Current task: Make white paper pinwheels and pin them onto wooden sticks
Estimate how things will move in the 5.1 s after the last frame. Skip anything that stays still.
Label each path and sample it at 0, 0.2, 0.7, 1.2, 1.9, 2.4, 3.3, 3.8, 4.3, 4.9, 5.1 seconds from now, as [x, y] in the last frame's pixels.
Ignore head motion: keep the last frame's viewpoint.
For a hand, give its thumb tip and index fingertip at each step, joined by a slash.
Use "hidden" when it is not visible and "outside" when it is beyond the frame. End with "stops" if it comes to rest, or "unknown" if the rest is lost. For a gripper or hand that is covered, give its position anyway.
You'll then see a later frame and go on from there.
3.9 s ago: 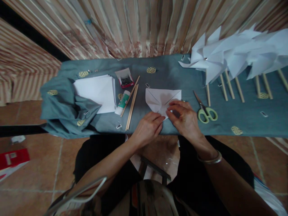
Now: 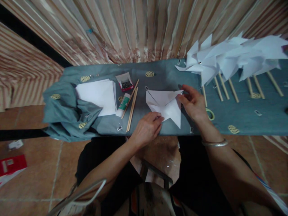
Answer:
left hand: [161, 124]/[164, 121] [158, 123]/[162, 119] [147, 112]/[153, 111] [167, 126]/[166, 120] [165, 123]/[163, 122] [168, 126]/[164, 122] [165, 125]/[163, 122] [165, 125]/[164, 122] stops
right hand: [177, 96]/[179, 86] [177, 96]/[181, 87] [178, 108]/[178, 104] [175, 115]/[174, 112] [179, 114]/[173, 112] [178, 119]/[171, 120] [168, 113]/[167, 112] [167, 111]/[165, 110] [166, 110]/[164, 108] stops

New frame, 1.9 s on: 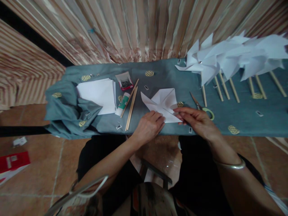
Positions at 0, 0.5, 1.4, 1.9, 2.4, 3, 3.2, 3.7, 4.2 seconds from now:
right hand: [178, 114]/[172, 112] [177, 118]/[170, 119] [167, 112]/[166, 111] [166, 110]/[165, 109] [165, 110]/[164, 107] [164, 108]/[162, 108] [164, 108]/[162, 109] [163, 109]/[161, 109] [163, 109]/[159, 109]

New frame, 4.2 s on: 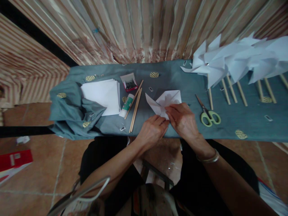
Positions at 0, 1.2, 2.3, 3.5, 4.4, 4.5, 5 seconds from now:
left hand: [168, 127]/[168, 124] [165, 128]/[165, 126] [165, 127]/[168, 122] [166, 128]/[167, 124] [162, 125]/[166, 123] [161, 126]/[164, 124] [157, 124]/[159, 124]
right hand: [168, 111]/[163, 111] [169, 116]/[162, 109] [169, 114]/[162, 109] [165, 117]/[159, 110] [178, 103]/[181, 89] [176, 102]/[178, 89] [177, 96]/[176, 84]

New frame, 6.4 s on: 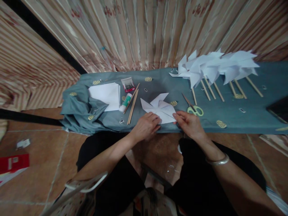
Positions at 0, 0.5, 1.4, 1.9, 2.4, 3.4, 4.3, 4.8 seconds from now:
right hand: [173, 115]/[172, 117] [181, 113]/[176, 110] [167, 117]/[166, 118] [163, 114]/[163, 116] [163, 114]/[163, 116] [162, 114]/[163, 115] [162, 114]/[159, 114] [164, 117]/[157, 114]

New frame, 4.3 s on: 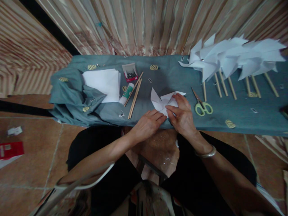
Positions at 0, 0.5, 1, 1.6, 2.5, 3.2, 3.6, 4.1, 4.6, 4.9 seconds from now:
white paper pinwheel without a stick: [165, 105] [165, 105] [164, 104] [163, 104] [163, 103] [163, 105] [163, 105] [163, 105] [163, 99] [160, 100]
left hand: [162, 123]/[166, 119] [163, 123]/[166, 119] [167, 121]/[166, 111] [166, 118]/[165, 110] [158, 116]/[161, 111] [157, 105]/[155, 101] [161, 101]/[161, 100] [159, 100]/[162, 102] [153, 92]/[160, 95] [160, 102]/[161, 102]
right hand: [167, 110]/[163, 109] [169, 113]/[161, 109] [169, 111]/[162, 108] [170, 111]/[162, 109] [168, 111]/[162, 109] [170, 110]/[162, 109] [169, 111]/[161, 109] [168, 113]/[160, 107] [159, 118]/[162, 100] [156, 122]/[160, 102]

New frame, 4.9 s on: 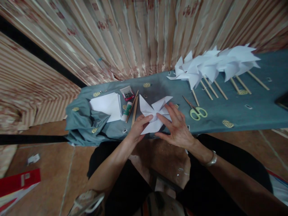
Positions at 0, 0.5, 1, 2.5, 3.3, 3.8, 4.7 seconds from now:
white paper pinwheel without a stick: [155, 113] [154, 115] [155, 116] [156, 117] [156, 117] [159, 118] [162, 119]
left hand: [154, 116]/[156, 115] [157, 117]/[155, 114] [159, 118]/[157, 115] [161, 122]/[157, 115] [160, 120]/[158, 115] [163, 122]/[161, 117] [165, 122]/[162, 118]
right hand: [156, 133]/[156, 115] [155, 136]/[154, 118] [156, 136]/[154, 117] [158, 136]/[156, 119] [159, 135]/[157, 118] [168, 117]/[167, 106] [162, 119]/[164, 112]

